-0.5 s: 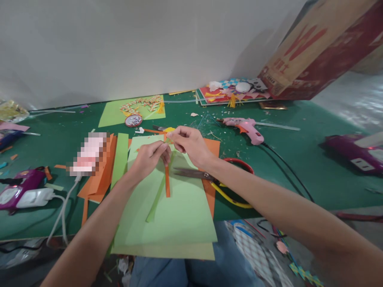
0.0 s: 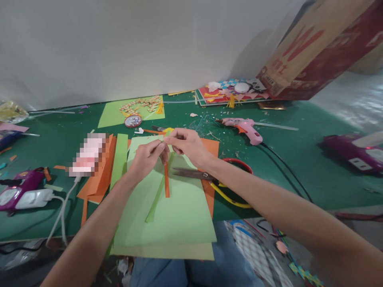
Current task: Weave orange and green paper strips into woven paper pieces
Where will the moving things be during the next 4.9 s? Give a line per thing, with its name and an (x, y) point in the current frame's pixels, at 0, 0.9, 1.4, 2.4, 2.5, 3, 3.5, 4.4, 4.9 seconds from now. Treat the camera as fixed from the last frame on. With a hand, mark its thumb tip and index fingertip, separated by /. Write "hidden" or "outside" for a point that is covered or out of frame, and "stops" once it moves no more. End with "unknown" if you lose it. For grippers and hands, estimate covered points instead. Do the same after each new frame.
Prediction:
light green paper strip: (170, 150) (168, 141) (169, 141) (169, 134) (169, 134) (169, 133) (169, 133) (172, 129) (170, 128)

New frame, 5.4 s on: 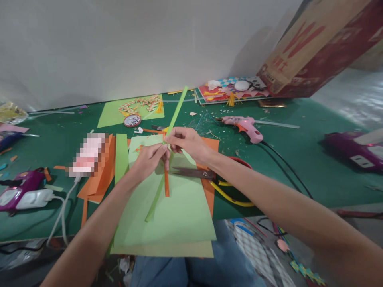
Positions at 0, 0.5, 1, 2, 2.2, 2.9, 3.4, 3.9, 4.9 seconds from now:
light green paper strip: (172, 124) (174, 119) (175, 115) (181, 107) (181, 107) (183, 106) (178, 108) (184, 106) (171, 125)
right hand: (159, 137)/(172, 144) (160, 139)/(171, 145) (160, 139)/(171, 144) (161, 135)/(175, 142) (161, 133)/(174, 141) (159, 136)/(174, 142) (158, 139)/(170, 143) (166, 131)/(177, 137) (162, 136)/(176, 140)

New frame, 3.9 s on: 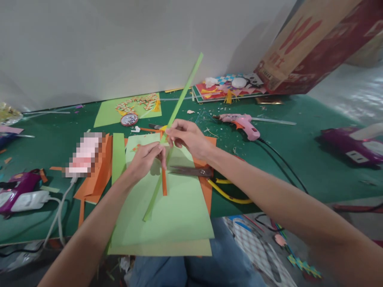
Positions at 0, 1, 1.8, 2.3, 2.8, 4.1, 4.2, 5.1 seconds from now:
light green paper strip: (179, 104) (167, 124) (165, 134) (162, 145) (159, 158) (150, 175) stops
right hand: (161, 131)/(173, 136) (157, 135)/(172, 139) (159, 134)/(174, 137) (157, 139)/(172, 141) (157, 141)/(172, 141) (158, 140)/(173, 139) (159, 137)/(174, 137) (168, 147)/(169, 149)

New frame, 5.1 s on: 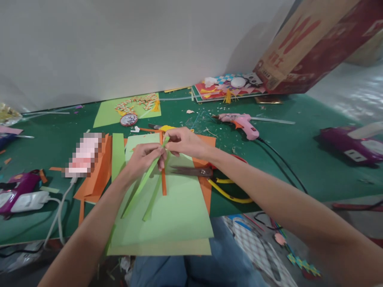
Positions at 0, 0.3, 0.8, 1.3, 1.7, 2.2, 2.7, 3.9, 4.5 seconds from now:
light green paper strip: (147, 175) (146, 174) (151, 167) (160, 146) (164, 138) (178, 116) (196, 101) (183, 113) (180, 115)
left hand: (165, 149)/(164, 161) (164, 150)/(164, 160) (163, 147)/(166, 157) (162, 145)/(165, 157) (162, 145)/(165, 156) (161, 144)/(164, 155) (162, 140)/(163, 150) (165, 144)/(164, 150) (167, 149)/(165, 155)
right hand: (167, 147)/(168, 149) (169, 141)/(171, 142) (161, 138)/(171, 140) (165, 128)/(178, 134) (165, 125)/(179, 132) (173, 116)/(187, 124) (192, 96)/(210, 105) (169, 138)/(175, 140) (170, 145)/(172, 148)

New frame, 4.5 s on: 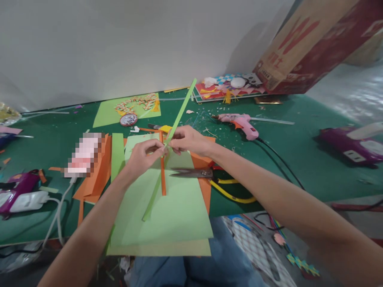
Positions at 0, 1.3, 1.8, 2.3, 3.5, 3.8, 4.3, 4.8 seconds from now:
light green paper strip: (180, 115) (177, 136) (183, 122) (185, 124) (180, 132) (175, 132) (172, 148) (164, 151)
left hand: (166, 149)/(165, 155) (165, 154)/(161, 160) (170, 151)/(166, 158) (169, 153)/(166, 160) (169, 153)/(165, 160) (165, 141)/(159, 149) (165, 140)/(165, 146) (168, 145)/(168, 159)
right hand: (170, 146)/(172, 148) (220, 89)/(229, 94) (171, 144)/(181, 146) (168, 150)/(177, 154) (196, 99)/(205, 105) (191, 101)/(200, 107) (191, 104)/(198, 108) (181, 115)/(187, 118)

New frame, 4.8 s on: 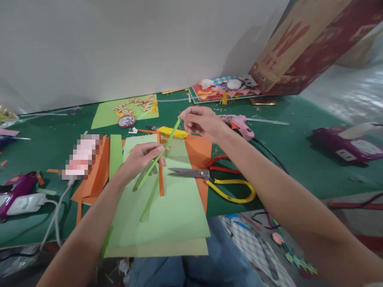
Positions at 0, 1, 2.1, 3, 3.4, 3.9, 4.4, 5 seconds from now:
light green paper strip: (162, 152) (164, 147) (162, 155) (162, 161) (150, 161) (147, 155) (149, 162) (148, 164)
orange paper strip: (160, 167) (160, 167) (160, 167) (160, 167) (160, 167) (160, 167) (160, 167) (149, 151)
left hand: (166, 146)/(165, 160) (168, 148)/(165, 155) (165, 150)/(164, 158) (166, 152)/(165, 162) (159, 151)/(156, 161) (148, 143)/(144, 153) (149, 148)/(151, 148) (156, 140)/(154, 144)
right hand: (177, 117)/(184, 120) (166, 139)/(173, 143) (166, 148)/(169, 148) (164, 150)/(173, 152) (175, 126)/(185, 128) (173, 134)/(172, 138) (167, 150)/(157, 152) (160, 143)/(158, 150)

